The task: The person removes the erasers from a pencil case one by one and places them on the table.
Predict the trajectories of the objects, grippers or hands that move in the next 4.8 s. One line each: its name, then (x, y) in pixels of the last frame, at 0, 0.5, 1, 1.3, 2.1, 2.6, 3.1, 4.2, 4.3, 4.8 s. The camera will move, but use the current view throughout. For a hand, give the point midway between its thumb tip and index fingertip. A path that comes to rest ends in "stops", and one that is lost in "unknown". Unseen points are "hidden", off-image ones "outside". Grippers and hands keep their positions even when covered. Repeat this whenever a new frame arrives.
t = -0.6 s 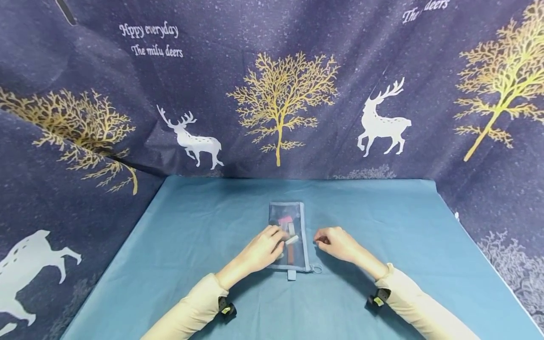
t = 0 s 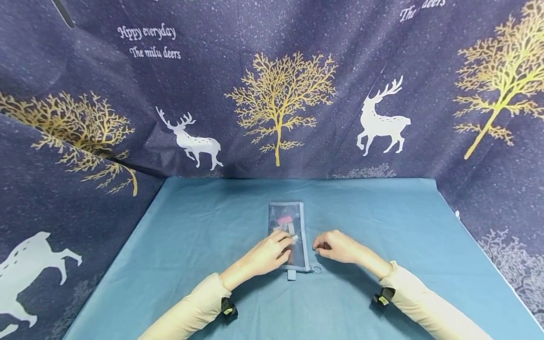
left hand: (292, 248) (300, 256) (303, 263) (303, 264) (298, 272) (295, 273) (297, 273) (301, 265) stops
right hand: (314, 252) (314, 259) (313, 269) (313, 265) (313, 259) (312, 258) (312, 256) stops

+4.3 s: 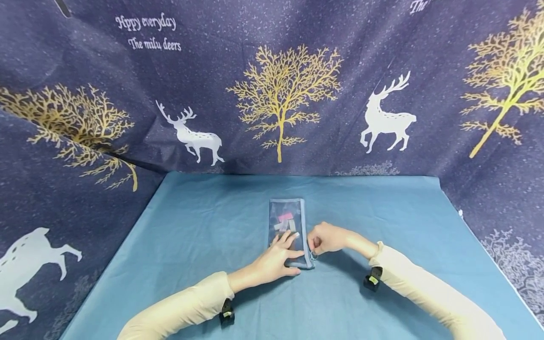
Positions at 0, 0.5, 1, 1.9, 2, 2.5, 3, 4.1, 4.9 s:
left hand: (303, 264) (303, 264) (302, 264) (302, 265) (302, 265) (302, 265) (302, 266) (302, 260) (299, 240)
right hand: (313, 254) (312, 251) (311, 242) (311, 203) (311, 200) (310, 197) (312, 202) (311, 212) (313, 225)

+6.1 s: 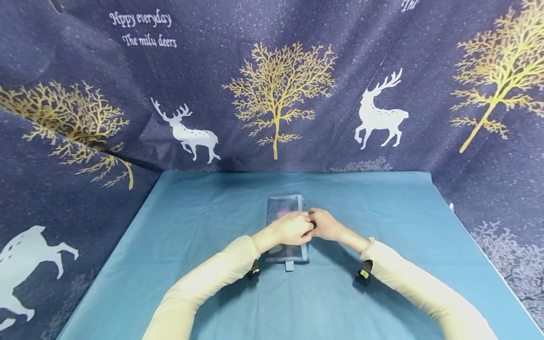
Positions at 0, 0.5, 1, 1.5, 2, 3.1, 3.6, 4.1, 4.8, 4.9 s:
left hand: (307, 235) (298, 230) (288, 220) (280, 214) (282, 212) (288, 215) (287, 209) stops
right hand: (303, 232) (298, 235) (299, 233) (298, 232) (299, 233) (291, 228) (291, 230) stops

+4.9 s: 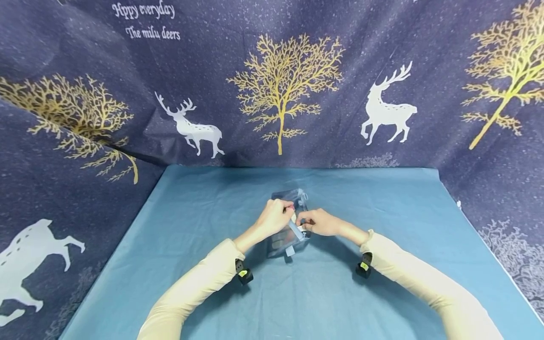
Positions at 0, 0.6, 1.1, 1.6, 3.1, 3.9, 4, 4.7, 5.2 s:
white eraser: (302, 229) (303, 228) (304, 224) (309, 219) (320, 211) (325, 207) (325, 207) (328, 210) (328, 210)
right hand: (299, 228) (303, 231) (305, 228) (310, 222) (322, 214) (326, 209) (326, 209) stops

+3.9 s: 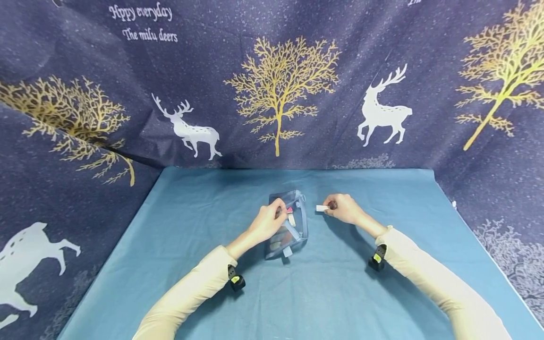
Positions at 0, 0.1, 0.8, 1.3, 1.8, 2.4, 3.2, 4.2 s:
right hand: (324, 210) (324, 210) (327, 212) (327, 213) (325, 210) (324, 204) (315, 205) (300, 216)

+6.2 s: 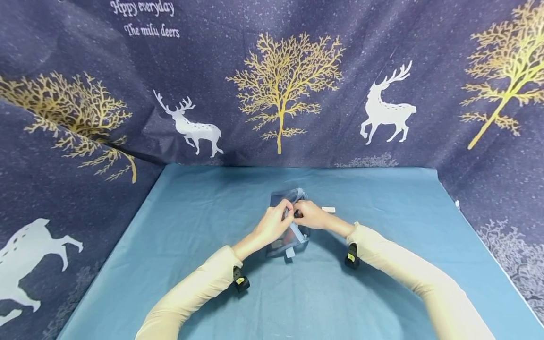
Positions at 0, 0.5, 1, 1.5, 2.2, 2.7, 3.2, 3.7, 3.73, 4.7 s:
pink and white eraser: hidden hidden (293, 215) (297, 217) (302, 215) (306, 215) (312, 217) (318, 217) (318, 217) (329, 222)
right hand: (290, 219) (290, 220) (290, 220) (295, 222) (303, 216) (306, 217) (312, 219) (319, 219) (319, 219) (332, 225)

